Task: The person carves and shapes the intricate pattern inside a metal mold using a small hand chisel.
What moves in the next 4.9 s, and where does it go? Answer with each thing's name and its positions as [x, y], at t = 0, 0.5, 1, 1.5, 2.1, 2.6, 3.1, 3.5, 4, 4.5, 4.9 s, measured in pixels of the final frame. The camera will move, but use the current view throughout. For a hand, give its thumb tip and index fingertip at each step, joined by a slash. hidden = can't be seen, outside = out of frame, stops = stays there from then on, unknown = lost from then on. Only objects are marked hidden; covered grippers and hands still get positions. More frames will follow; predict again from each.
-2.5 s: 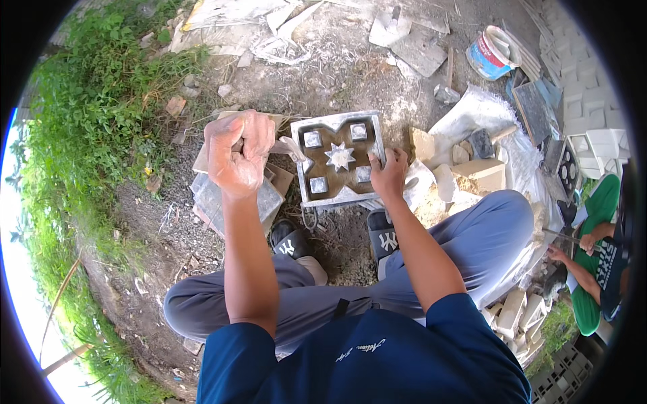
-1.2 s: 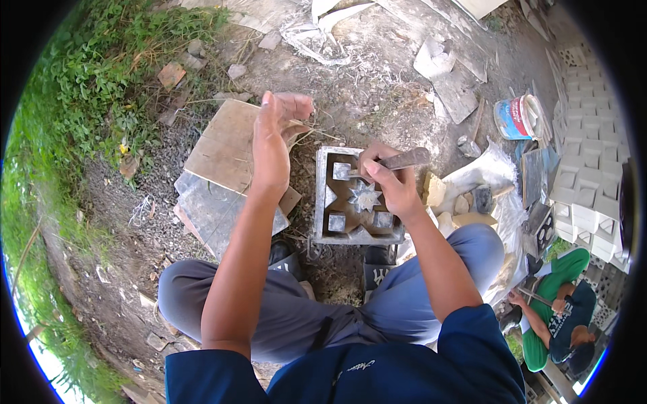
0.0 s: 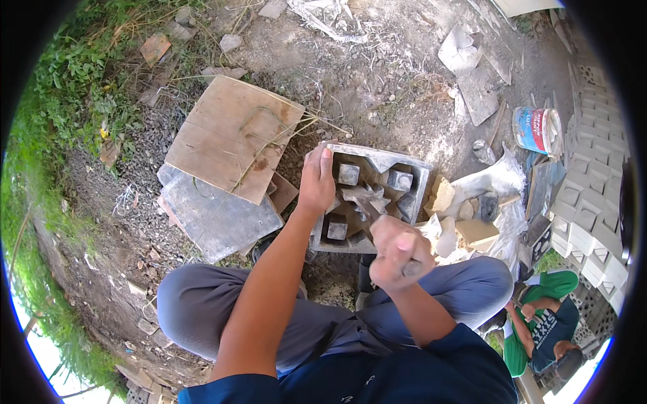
small chisel hammer with wooden handle: [382, 228] [372, 226] [378, 214] [385, 215] [370, 235] [373, 216] [401, 246] [376, 226] [367, 227] [362, 232] [365, 249]
left hand: [325, 149]/[336, 145] [326, 149]/[338, 144] [323, 148]/[336, 144] [329, 150]/[336, 140] [327, 228]/[318, 157] [326, 222]/[314, 150] [328, 220]/[318, 148] [329, 224]/[320, 154] stops
right hand: [397, 234]/[385, 250] [368, 246]/[371, 256] [371, 203]/[372, 219] [393, 205]/[384, 220] [371, 232]/[368, 238] [364, 205]/[366, 215] [459, 274]/[419, 261] [409, 240]/[381, 235] [396, 241]/[368, 234] [391, 250]/[366, 238] [386, 272]/[368, 251]

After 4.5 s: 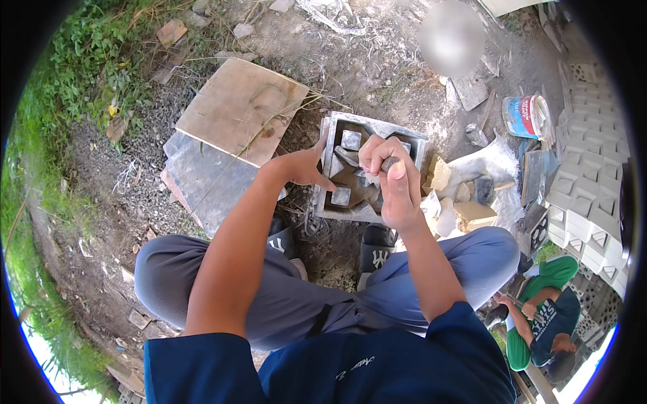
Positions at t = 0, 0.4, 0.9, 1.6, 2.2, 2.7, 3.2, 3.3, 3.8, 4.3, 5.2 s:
small chisel hammer with wooden handle: [372, 163] [376, 176] [380, 183] [389, 166] [390, 170] [377, 173] [373, 178] [372, 165] [381, 161] [382, 165] [386, 182]
right hand: [401, 171]/[374, 176] [399, 189]/[377, 187] [406, 200]/[382, 199] [420, 158]/[390, 165] [413, 172]/[380, 175] [401, 179]/[377, 178] [387, 180]/[373, 188] [386, 168]/[374, 179] [400, 147]/[381, 160] [410, 163]/[384, 166] [375, 180]/[384, 172]

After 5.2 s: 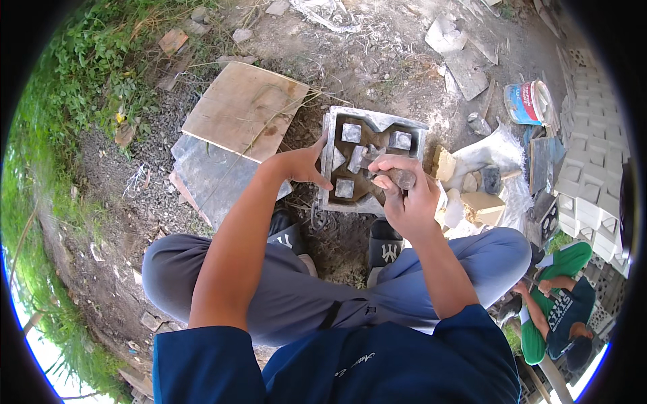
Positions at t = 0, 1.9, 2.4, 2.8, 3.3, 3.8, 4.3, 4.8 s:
right hand: [371, 169]/[379, 161] [366, 175]/[368, 164] [366, 178]/[375, 167] [377, 171]/[378, 166] [380, 176]/[382, 168] [369, 180]/[382, 173] [369, 171]/[380, 165] [374, 167]/[384, 162]

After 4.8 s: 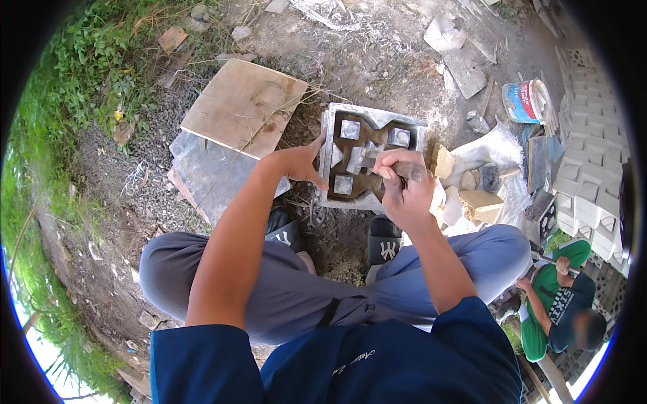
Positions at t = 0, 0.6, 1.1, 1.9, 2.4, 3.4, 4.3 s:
small chisel hammer with wooden handle: [384, 166] [381, 168] [380, 172] [374, 170] [378, 164] [457, 143] [403, 124]
right hand: [375, 162]/[384, 157] [375, 163]/[381, 163] [372, 168]/[379, 167] [373, 169]/[373, 168] [370, 166]/[374, 161] [495, 137]/[469, 164] [393, 119]/[402, 112]

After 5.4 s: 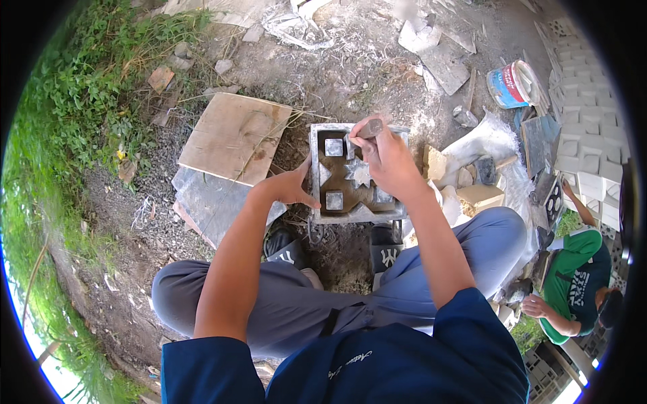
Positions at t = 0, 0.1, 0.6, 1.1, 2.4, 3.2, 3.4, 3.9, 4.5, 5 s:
small chisel hammer with wooden handle: [363, 135] [349, 141] [364, 137] [363, 138] [365, 143] [359, 154] [355, 163] [358, 165] [357, 158] [344, 164]
right hand: [360, 146]/[361, 126] [356, 144]/[354, 132] [362, 144]/[359, 129] [365, 143]/[359, 131] [368, 146]/[360, 140] [358, 160]/[359, 146] [346, 166]/[352, 151] [351, 170]/[356, 155] [354, 160]/[360, 148] [343, 173]/[341, 160]

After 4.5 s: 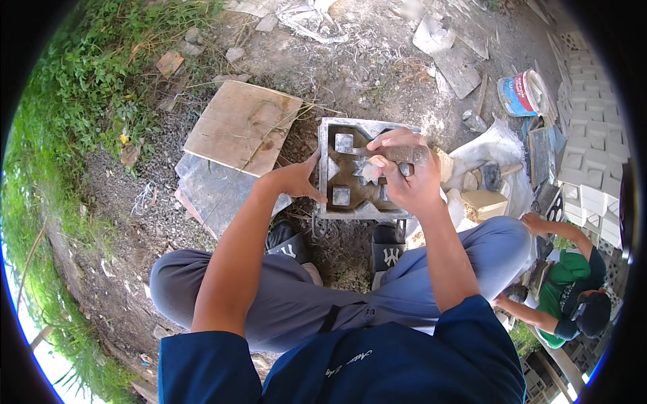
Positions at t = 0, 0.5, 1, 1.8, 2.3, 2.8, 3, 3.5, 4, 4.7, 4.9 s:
small chisel hammer with wooden handle: [380, 154] [363, 159] [370, 161] [359, 156] [358, 157] [360, 160] [361, 162] [360, 160] [355, 161] [370, 154] [379, 148]
right hand: [376, 155]/[384, 144] [361, 168]/[361, 155] [363, 165]/[360, 150] [359, 162]/[354, 153] [359, 166]/[355, 153] [355, 168]/[352, 155] [357, 170]/[353, 158] [361, 163]/[352, 155] [358, 166]/[350, 157] [359, 163]/[359, 151] [372, 151]/[375, 140]

